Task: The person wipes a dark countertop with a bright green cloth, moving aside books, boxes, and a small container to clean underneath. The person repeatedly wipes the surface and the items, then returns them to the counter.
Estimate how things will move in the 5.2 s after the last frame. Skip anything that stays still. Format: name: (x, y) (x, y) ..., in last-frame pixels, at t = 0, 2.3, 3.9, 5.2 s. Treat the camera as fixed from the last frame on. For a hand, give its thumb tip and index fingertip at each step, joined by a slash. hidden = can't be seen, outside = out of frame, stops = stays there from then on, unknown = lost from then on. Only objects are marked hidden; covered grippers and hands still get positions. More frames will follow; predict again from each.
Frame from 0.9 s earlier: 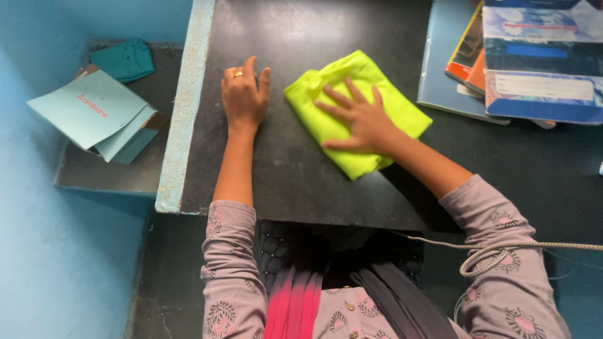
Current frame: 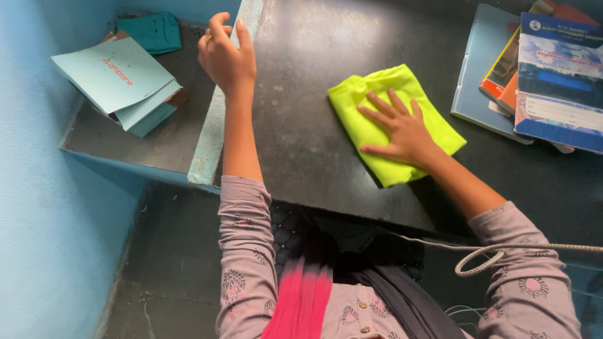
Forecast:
bright green cloth: (396, 124) (326, 66) (423, 149) hidden
blue patterned notebook with white label: (562, 83) (562, 83) hidden (434, 136)
left hand: (238, 23)/(225, 22) (247, 51)/(232, 69) unknown
right hand: (361, 153)/(359, 107) (290, 85)/(290, 45) (384, 148)/(391, 119) unknown

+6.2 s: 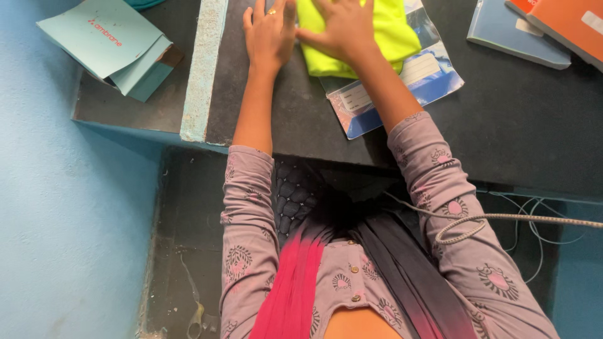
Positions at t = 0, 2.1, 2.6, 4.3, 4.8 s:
bright green cloth: (358, 28) (502, 80) (502, 82) (463, 107) (462, 93)
blue patterned notebook with white label: (396, 71) (305, 6) (317, 12) outside outside
orange notebook: (573, 24) (573, 24) (573, 24) (579, 39) (560, 37)
left hand: (292, 4)/outside outside (295, 10)/(277, 0) (549, 48)/(581, 9) unknown
right hand: (298, 34)/outside (441, 91)/(471, 45) (441, 93)/(470, 48) (425, 154)/(419, 99) (424, 126)/(423, 86)

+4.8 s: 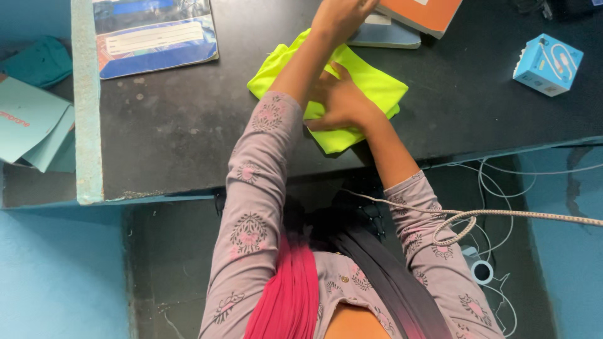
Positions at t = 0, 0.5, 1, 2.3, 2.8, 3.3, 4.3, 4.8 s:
bright green cloth: (330, 91) (318, 89) (319, 84) hidden (242, 120) (254, 69) (286, 122) (228, 102)
orange notebook: (422, 8) (411, 9) (300, 33) (178, 180) (178, 176) (223, 145) (212, 130) (235, 134)
right hand: (308, 130)/(296, 94) (289, 122)/(275, 93) (295, 112)/(274, 82) unknown

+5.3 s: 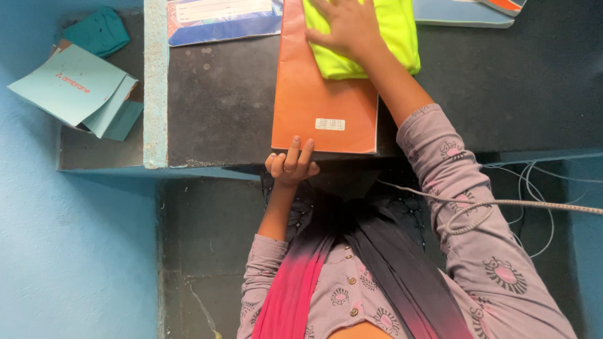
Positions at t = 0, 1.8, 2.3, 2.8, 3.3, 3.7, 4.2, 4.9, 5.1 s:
bright green cloth: (363, 30) (513, 92) (511, 90) (518, 91) (505, 86) (501, 87) (511, 80) (367, 76) (361, 83)
orange notebook: (325, 85) hidden (215, 11) (207, 20) stops
workbook with horse picture cover: (506, 6) (506, 6) (506, 6) (478, 17) (453, 28) (434, 36) (352, 92) (311, 107) (304, 104)
left hand: (314, 161)/(310, 140) (247, 16)/(251, 4) (242, 44)/(249, 31) (312, 45)/(301, 17) unknown
right hand: (307, 44)/(308, 2) (455, 88)/(478, 51) (453, 91)/(476, 53) (457, 84)/(480, 49) (452, 84)/(475, 49) (452, 73)/(476, 53) (482, 57)/(499, 25) (321, 82)/(319, 53) (328, 80)/(316, 56)

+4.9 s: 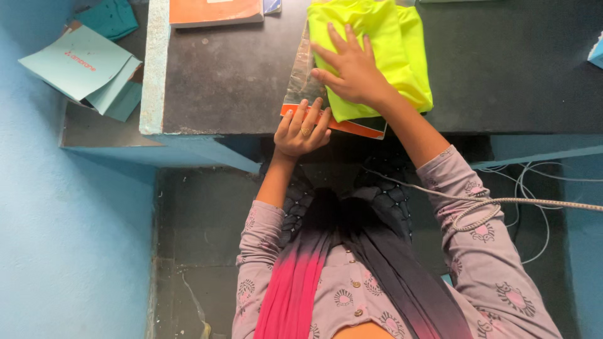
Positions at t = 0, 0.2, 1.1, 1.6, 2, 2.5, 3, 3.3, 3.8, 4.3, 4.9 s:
bright green cloth: (371, 57) (365, 61) (395, 28) (338, 76) (357, 82) (382, 90) (389, 59) (330, 83) outside (344, 91) (397, 6)
workbook with horse picture cover: (316, 75) (309, 75) (340, 63) (371, 19) (346, 64) (354, 38) (322, 65) (356, 29) (331, 58) (355, 27) (335, 61)
left hand: (329, 126)/(328, 105) (330, 123)/(327, 103) (330, 124)/(325, 117) (334, 128)/(324, 123) (333, 131)/(332, 112) (332, 128)/(327, 113) (336, 133)/(326, 133) (337, 129)/(326, 138) (339, 134)/(335, 125) (337, 129)/(332, 140) (342, 133)/(336, 128)
right hand: (327, 60)/(326, 32) (333, 55)/(324, 32) (350, 20)/outside (308, 97)/(293, 60) unknown

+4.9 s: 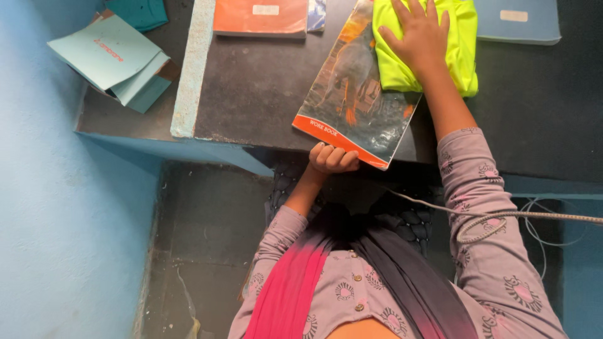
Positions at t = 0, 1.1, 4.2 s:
bright green cloth: (426, 42) (465, 111) (532, 112)
workbook with horse picture cover: (363, 87) (359, 107) (268, 9)
right hand: (379, 30)/(394, 1) (432, 95)/(445, 86) (495, 92)/(520, 72)

